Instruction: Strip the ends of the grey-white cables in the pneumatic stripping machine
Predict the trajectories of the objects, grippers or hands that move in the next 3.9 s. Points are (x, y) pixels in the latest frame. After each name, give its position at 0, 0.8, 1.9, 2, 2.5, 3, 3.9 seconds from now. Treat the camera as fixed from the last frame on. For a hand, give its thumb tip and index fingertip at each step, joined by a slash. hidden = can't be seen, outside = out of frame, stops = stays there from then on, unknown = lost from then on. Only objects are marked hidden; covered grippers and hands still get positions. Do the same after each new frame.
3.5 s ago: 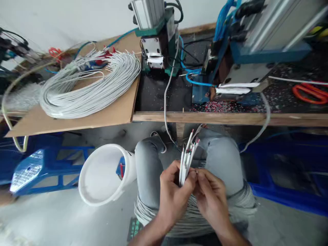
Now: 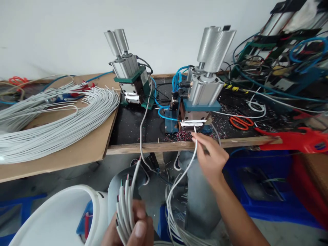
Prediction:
bundle of grey-white cables: hidden (145, 211) (151, 204) (157, 208) (158, 209) (170, 215) (164, 207)
single grey-white cable: (193, 156) (172, 231) hidden hidden hidden hidden hidden

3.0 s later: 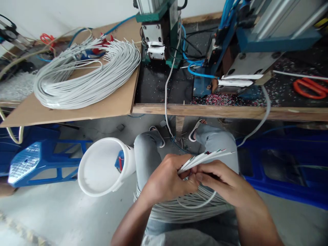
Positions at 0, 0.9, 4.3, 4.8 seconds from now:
bundle of grey-white cables: (191, 164) (186, 157) hidden hidden
single grey-white cable: (210, 198) (196, 193) (230, 113) (231, 113)
left hand: (191, 178)/(195, 179) (196, 160)/(191, 165) unknown

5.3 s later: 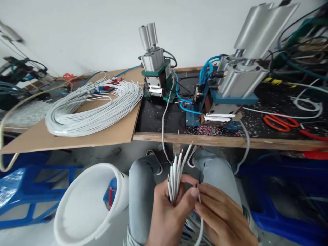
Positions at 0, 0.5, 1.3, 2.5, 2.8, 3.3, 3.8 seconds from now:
bundle of grey-white cables: (174, 182) (172, 190) (173, 183) (181, 194) (180, 197) (183, 194) (186, 188)
single grey-white cable: (201, 217) (199, 233) hidden hidden hidden hidden hidden
single grey-white cable: hidden hidden (203, 198) outside outside (197, 245) (202, 239)
left hand: (197, 185)/(196, 185) (192, 196)/(194, 196) (179, 189)/(182, 196) (187, 208)/(190, 210) (190, 199)/(189, 207) (192, 198)/(190, 206) (194, 191)/(193, 200)
right hand: (200, 216)/(192, 218) (201, 222)/(194, 216) (209, 187)/(204, 192) (197, 214)/(189, 214) (195, 204)/(190, 211) (196, 204)/(192, 208) (197, 200)/(193, 205)

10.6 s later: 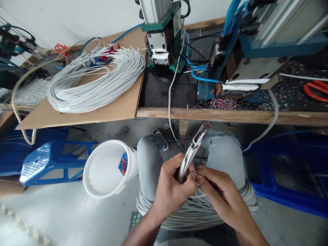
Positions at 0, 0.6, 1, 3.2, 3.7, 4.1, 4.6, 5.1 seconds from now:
bundle of grey-white cables: (186, 164) (180, 163) (185, 165) hidden hidden (171, 156) (177, 170) (183, 157)
single grey-white cable: (199, 186) (197, 178) (198, 172) (238, 118) (237, 119) (235, 131) (211, 209) (220, 183)
left hand: (193, 174)/(194, 177) (194, 168)/(193, 175) (196, 167)/(193, 172) unknown
right hand: (196, 180)/(200, 191) (198, 175)/(194, 180) (197, 175)/(190, 174) (243, 98)/(244, 85) (242, 98)/(243, 86) (232, 125)/(239, 111) (203, 191)/(203, 189) (215, 170)/(213, 160)

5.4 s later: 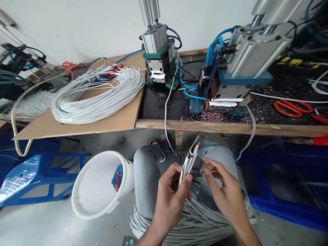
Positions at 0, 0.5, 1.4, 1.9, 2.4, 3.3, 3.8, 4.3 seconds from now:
bundle of grey-white cables: (187, 169) (178, 170) (181, 175) (179, 175) (181, 177) (184, 175) (186, 172) (187, 174)
single grey-white cable: hidden (211, 207) (222, 241) (202, 217) (197, 218) (198, 213) (201, 211) (200, 209)
left hand: (192, 174)/(192, 180) (188, 170)/(188, 179) (193, 190)/(192, 191) (191, 178)/(190, 185) (194, 178)/(191, 182) (195, 175)/(194, 184) (198, 172)/(196, 176) (197, 174)/(197, 181)
right hand: (205, 172)/(203, 159) (201, 177)/(197, 184) (199, 193)/(195, 195) (197, 185)/(190, 185) (195, 184)/(191, 187) (198, 183)/(193, 184) (199, 180)/(196, 183) (200, 180)/(195, 182)

